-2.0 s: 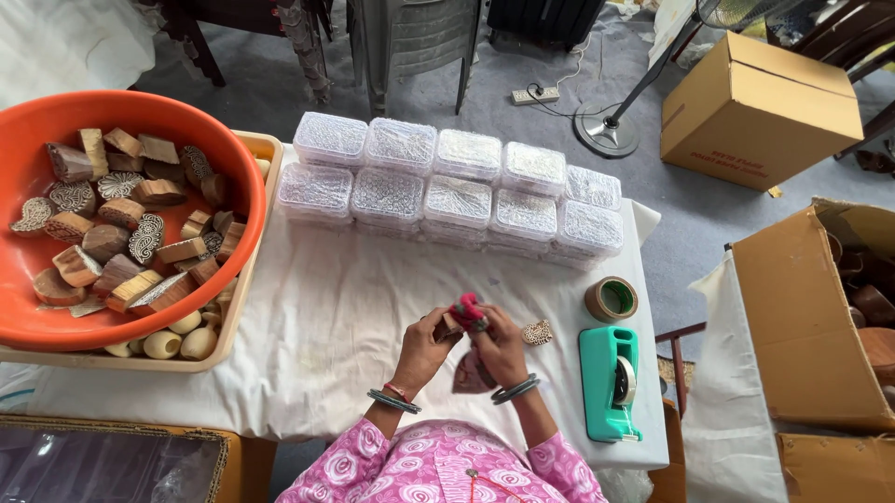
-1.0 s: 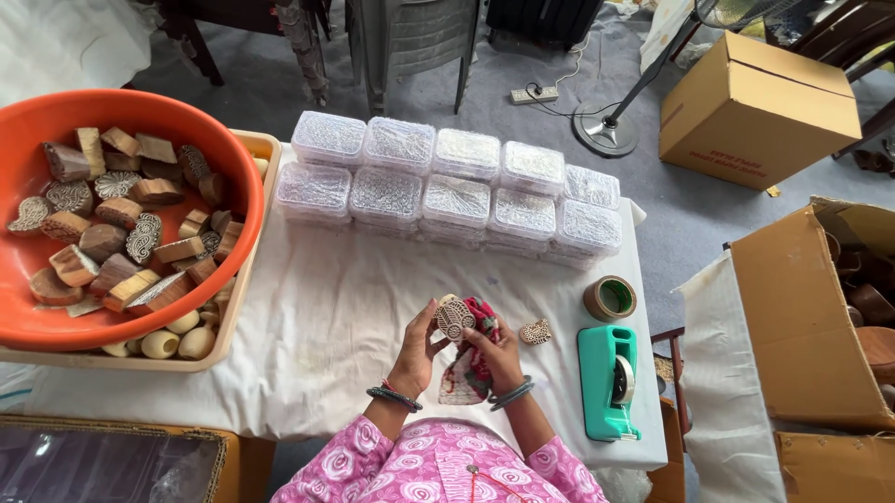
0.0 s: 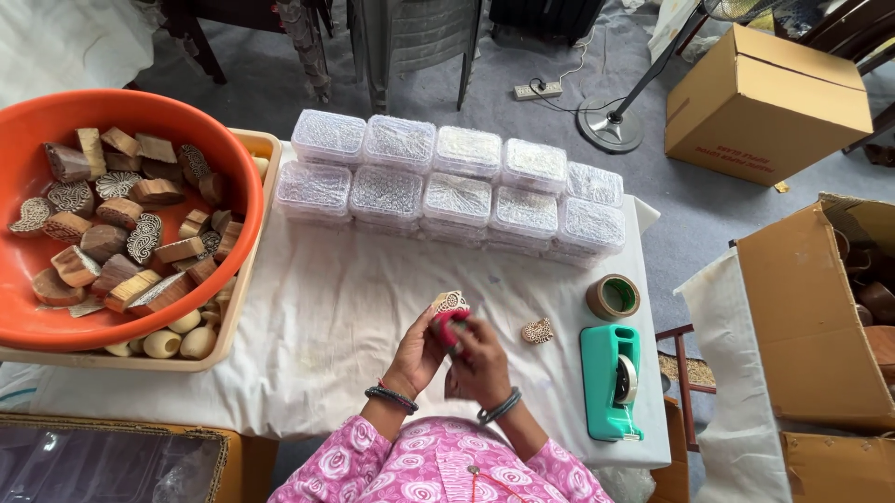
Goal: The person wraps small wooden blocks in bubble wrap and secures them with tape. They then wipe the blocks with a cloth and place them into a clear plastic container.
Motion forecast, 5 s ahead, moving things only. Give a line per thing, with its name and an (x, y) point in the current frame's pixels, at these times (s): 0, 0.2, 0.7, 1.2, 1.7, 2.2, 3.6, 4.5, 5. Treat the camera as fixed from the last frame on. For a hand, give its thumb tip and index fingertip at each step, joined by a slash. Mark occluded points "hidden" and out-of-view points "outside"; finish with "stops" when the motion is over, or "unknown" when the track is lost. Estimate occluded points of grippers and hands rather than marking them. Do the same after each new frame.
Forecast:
carved wooden owl block: (447, 309) (444, 306) (452, 319) (447, 312) (458, 328) (436, 307) (442, 312) (460, 330) (457, 320)
red patterned cloth: (453, 335) (458, 324) (471, 321) (481, 344) (485, 343) (476, 357) (465, 330) (489, 350) (489, 344)
left hand: (430, 306)/(449, 300) (431, 307)/(448, 301) (436, 311)/(452, 299) (428, 302)/(445, 300) (443, 314)/(454, 317) (431, 309)/(434, 303) (431, 310)/(436, 309) (454, 321)/(459, 318) (454, 324)/(446, 307)
right hand: (460, 353)/(455, 321) (464, 346)/(455, 316) (475, 333)/(467, 301) (479, 338)/(480, 319) (485, 326)/(484, 308) (475, 349)/(473, 329) (472, 343)/(472, 313) (481, 331)/(480, 318) (489, 329)/(493, 313)

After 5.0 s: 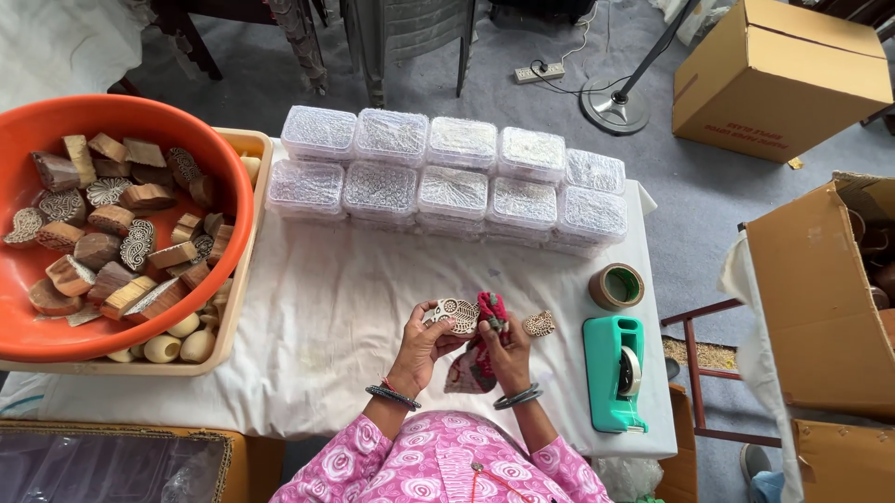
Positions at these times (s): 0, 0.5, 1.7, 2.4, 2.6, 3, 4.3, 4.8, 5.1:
carved wooden owl block: (453, 316) (440, 306) (442, 310) (448, 313) (468, 325) (518, 302) (525, 300) stops
red patterned cloth: (484, 340) (485, 338) (450, 337) (481, 374) (493, 382) (493, 382) (464, 351) (461, 347) (459, 345)
left hand: (450, 320)/(442, 303) (432, 313)/(420, 314) (425, 298)/(454, 302) (441, 301)/(452, 309) (457, 313)/(471, 326) (440, 332)/(451, 340) (266, 383)/(269, 381) outside outside
right hand: (486, 324)/(490, 308) (482, 333)/(482, 318) (461, 355)/(456, 328) (474, 367)/(486, 331) (469, 348)/(481, 313) (524, 302)/(532, 286) (476, 334)/(483, 314) unknown

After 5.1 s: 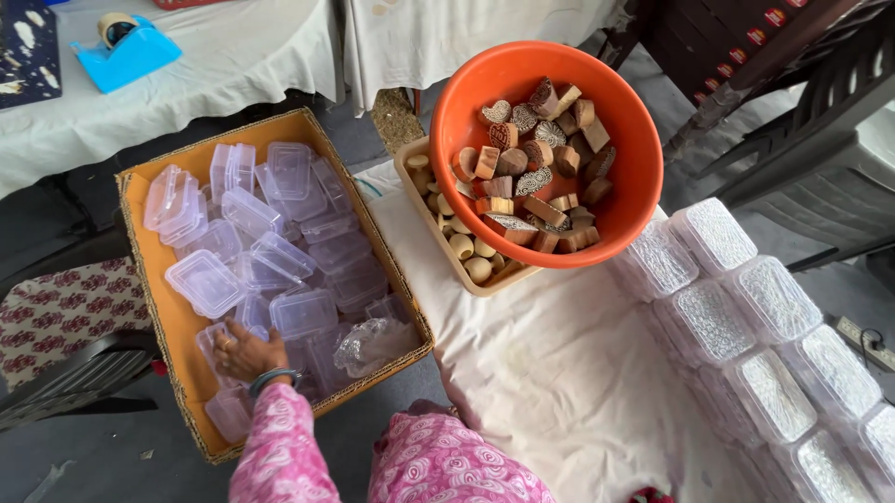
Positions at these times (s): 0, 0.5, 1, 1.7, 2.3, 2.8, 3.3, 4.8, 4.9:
red patterned cloth: outside outside outside outside (660, 502) (639, 425) (615, 433) outside (663, 485)
clear plastic hinged container: (231, 349) (240, 328) (560, 371) (644, 442) (640, 442) (629, 430) (639, 440) (627, 467) (623, 465)
left hand: (271, 330)/(227, 323) (237, 326)/(206, 329) (519, 345)/(517, 339) (583, 449)/(645, 419) (582, 448)/(621, 384) (582, 447)/(617, 383) (585, 448)/(621, 383) (581, 435)/(585, 395) (582, 438)/(587, 399)

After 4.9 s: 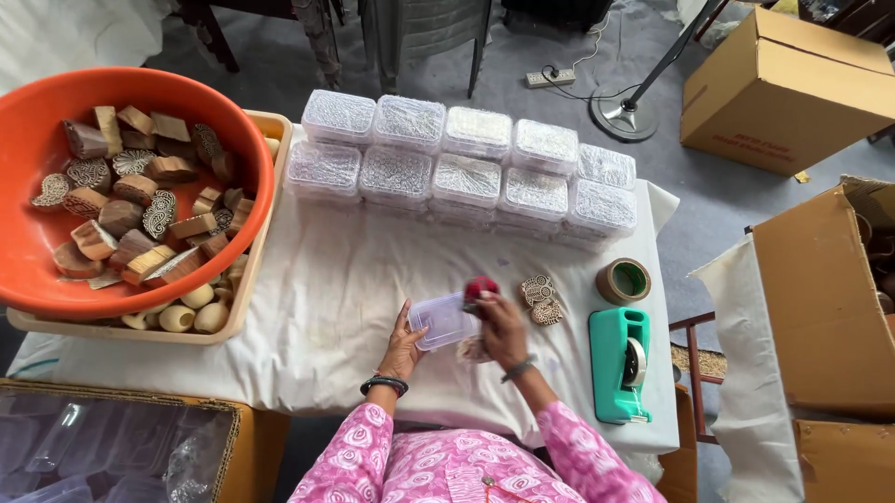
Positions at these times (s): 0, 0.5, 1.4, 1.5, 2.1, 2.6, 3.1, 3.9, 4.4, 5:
red patterned cloth: (480, 300) (448, 284) (533, 334) (533, 334) (533, 334) (533, 334) (521, 325) (443, 325) (452, 310) (440, 317)
clear plastic hinged container: (442, 320) (434, 322) (455, 331) (455, 327) (461, 326) (470, 304) (428, 305) (438, 293) (433, 286) (445, 273)
left hand: (426, 327)/(410, 298) (410, 318)/(407, 301) (425, 311)/(429, 302) (429, 303)/(437, 294) (445, 324)/(445, 300) (408, 329)/(416, 307) (407, 306)/(415, 296) (421, 305)/(442, 302) (425, 304)/(436, 300) (423, 271)/(445, 270)
right hand: (485, 322)/(481, 302) (454, 316)/(443, 293) (469, 368)/(469, 301) (456, 366)/(464, 299) (478, 346)/(469, 313) (489, 320)/(474, 320) (504, 351)/(516, 328) (448, 348)/(448, 336) (450, 323)/(455, 314) (443, 340)/(436, 323)

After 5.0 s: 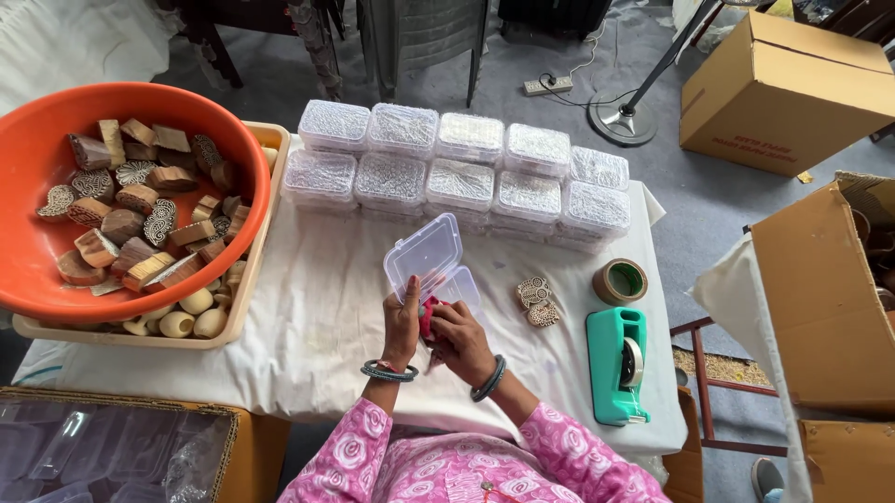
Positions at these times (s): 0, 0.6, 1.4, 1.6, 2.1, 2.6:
red patterned cloth: (431, 320) (456, 360) (448, 304) (442, 313) (421, 336) (440, 320)
clear plastic hinged container: (435, 277) (456, 286) (441, 330) (443, 341) (444, 336) (453, 336)
left hand: (412, 274)/(435, 274) (442, 294)/(442, 314) (448, 333)/(446, 326) (446, 344)/(442, 331) (440, 344)/(431, 337) (450, 347)/(444, 330)
right hand: (434, 342)/(426, 325) (449, 340)/(442, 331) (440, 314)/(450, 286) (443, 320)/(441, 302) (439, 349)/(421, 340) (445, 328)/(436, 309)

